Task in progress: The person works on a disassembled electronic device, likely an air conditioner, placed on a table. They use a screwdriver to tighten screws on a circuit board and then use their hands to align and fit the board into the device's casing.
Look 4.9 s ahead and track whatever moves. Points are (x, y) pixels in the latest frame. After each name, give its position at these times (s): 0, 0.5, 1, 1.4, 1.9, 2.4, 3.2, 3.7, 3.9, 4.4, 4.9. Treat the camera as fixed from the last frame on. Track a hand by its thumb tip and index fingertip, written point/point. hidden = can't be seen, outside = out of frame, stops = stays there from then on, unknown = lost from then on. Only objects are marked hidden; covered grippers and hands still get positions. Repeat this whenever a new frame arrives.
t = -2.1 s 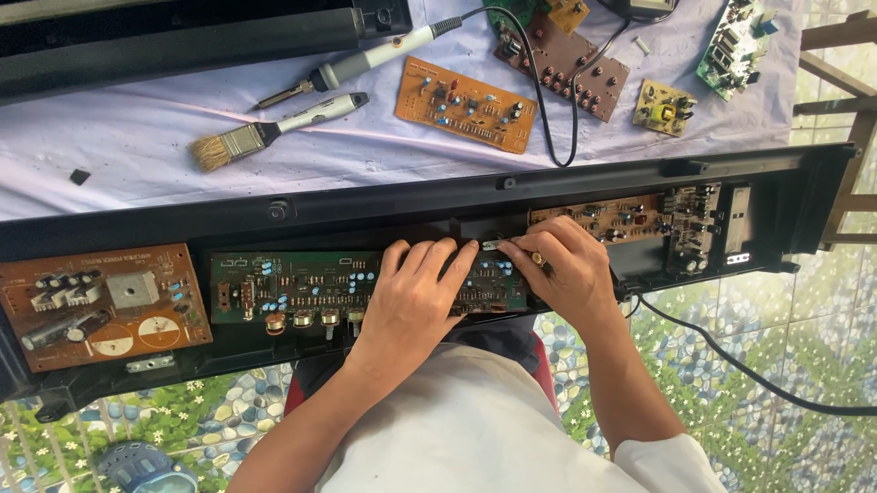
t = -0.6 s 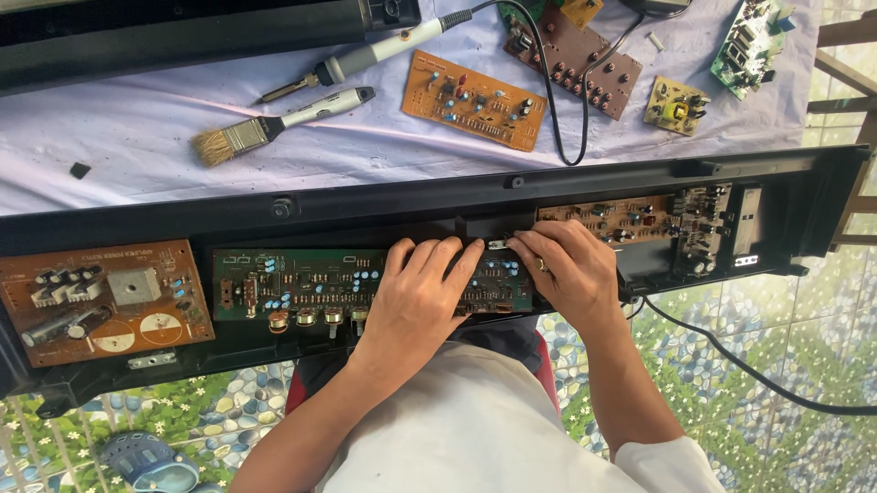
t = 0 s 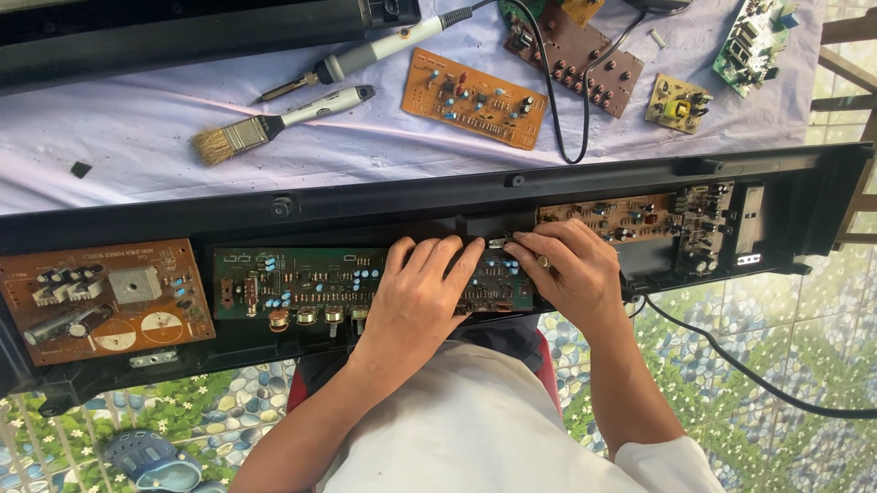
long green circuit board: (373, 282) (373, 282) (374, 281) (375, 280) (380, 285) (382, 276) (389, 299) (396, 295) stops
slim metal screwdriver: (544, 262) (550, 262) (547, 258) (541, 263) (543, 266) (549, 262) (543, 274) (549, 269) (549, 271) (551, 264) (553, 284)
left hand: (461, 309)/(483, 242) (460, 309)/(482, 244) (461, 309)/(483, 244) (463, 308)/(485, 243) (470, 312)/(484, 243) (476, 297)/(481, 235) (486, 327)/(485, 272) stops
right hand: (514, 239)/(518, 239) (522, 247)/(518, 238) (521, 243)/(518, 240) (521, 244)/(516, 240) (521, 254)/(526, 241) (529, 254)/(529, 243) (526, 274)/(525, 270) (524, 268)/(530, 264) (524, 271)/(529, 268) (521, 268)/(528, 266) (523, 284)/(524, 278)

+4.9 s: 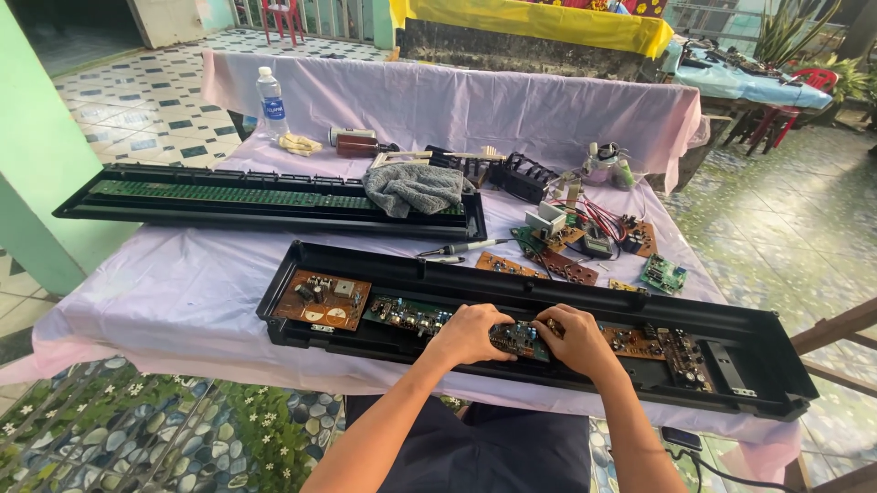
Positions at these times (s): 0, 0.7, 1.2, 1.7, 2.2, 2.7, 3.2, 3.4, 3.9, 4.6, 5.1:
slim metal screwdriver: (555, 327) (578, 311) (603, 307) (563, 301) (558, 300) (555, 300) (549, 301) (549, 299) (546, 300) (548, 298) (553, 299)
right hand: (536, 326)/(536, 324) (563, 311)/(556, 303) (600, 272)/(599, 272) (561, 281)/(561, 276) (556, 281)/(556, 277) (552, 280)/(552, 275) (545, 283)/(544, 272) (546, 285)/(546, 273) (540, 288)/(540, 268) (537, 288)/(540, 250) (546, 290)/(549, 252)

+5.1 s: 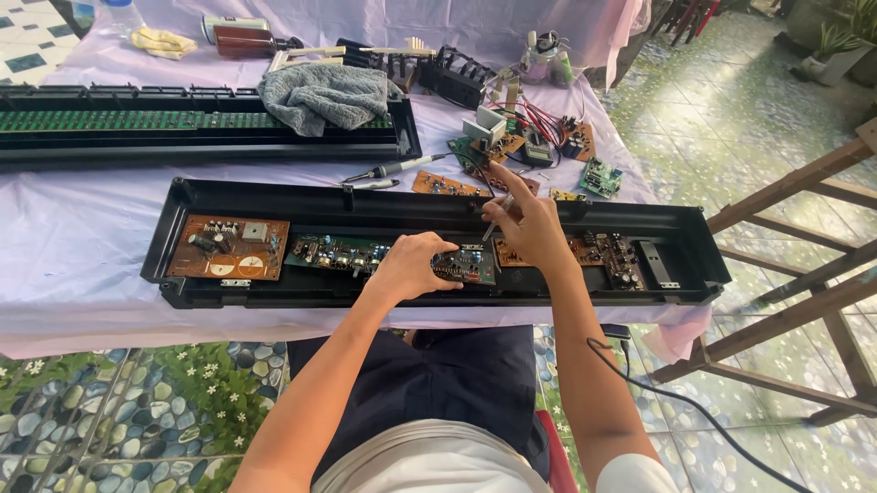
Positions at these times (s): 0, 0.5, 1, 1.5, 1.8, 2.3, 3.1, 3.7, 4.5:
slim metal screwdriver: (497, 216) (497, 215) (497, 218) (498, 216) (494, 214) (491, 216) (489, 215) (492, 216) (535, 220)
right hand: (489, 208)/(491, 164) (482, 209)/(486, 164) (494, 212)/(496, 160) (484, 211)/(499, 160) (486, 208)/(487, 168) (481, 206)/(483, 175) (481, 205)/(480, 178) (487, 203)/(489, 179) (530, 200)/(521, 184)

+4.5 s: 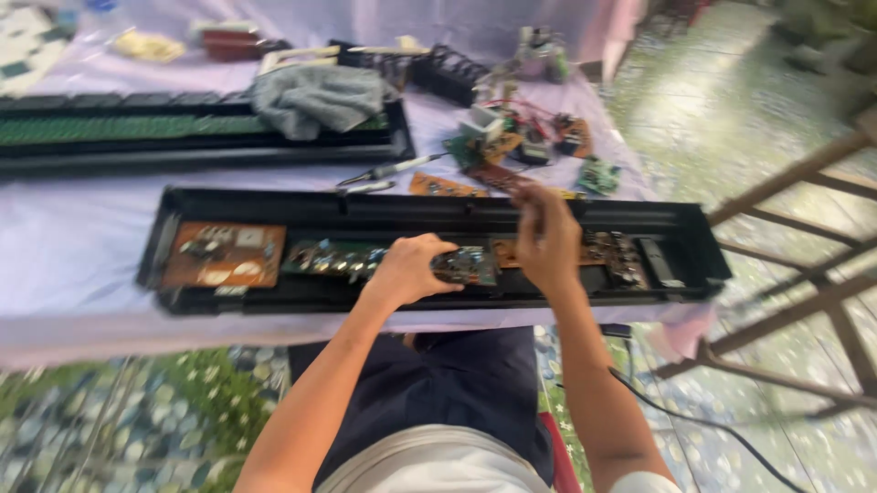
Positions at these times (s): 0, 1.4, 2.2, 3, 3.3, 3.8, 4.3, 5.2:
slim metal screwdriver: (537, 223) (489, 256) (490, 259) (495, 256) stops
left hand: (460, 289)/(454, 249) (432, 274)/(424, 247) (393, 267)/(374, 248) (388, 268)/(377, 249) (386, 266)/(376, 249) (343, 257)/(342, 252) (336, 265)/(336, 246) (335, 259)/(336, 246)
right hand: (532, 203)/(522, 187) (466, 273)/(463, 234) (462, 269)/(462, 231) (465, 269)/(466, 232) stops

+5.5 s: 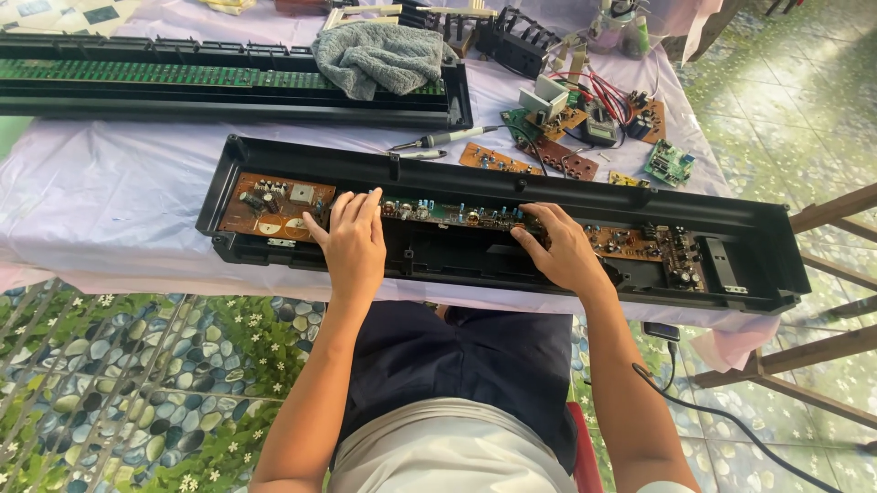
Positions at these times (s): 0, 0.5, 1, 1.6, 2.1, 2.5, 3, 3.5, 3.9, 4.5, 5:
long green circuit board: (441, 215) (438, 195) (435, 193) (433, 198) (433, 199) (431, 199) (433, 200) (431, 215) stops
slim metal screwdriver: (548, 233) (559, 224) (525, 215) (506, 249) (503, 262) (502, 262) (508, 266) (515, 269) (518, 253) (518, 245) (498, 234)
left hand: (378, 209)/(380, 193) (379, 193)/(389, 173) (380, 190)/(389, 171) (379, 192)/(387, 171) (379, 195)/(386, 172) (379, 195)/(386, 174) (378, 196)/(386, 176) (377, 216)/(387, 202) (373, 232)/(388, 217) (375, 231)/(387, 219) (374, 233)/(379, 215)
right hand: (515, 233)/(520, 206) (478, 215)/(480, 200) (446, 204)/(449, 203) (436, 218)/(446, 219) (435, 219)/(440, 221) (436, 217)/(436, 216) (440, 222)/(438, 221) (441, 243)/(438, 237) (442, 258)/(433, 251) (446, 256)/(444, 249) (480, 255)/(473, 230)

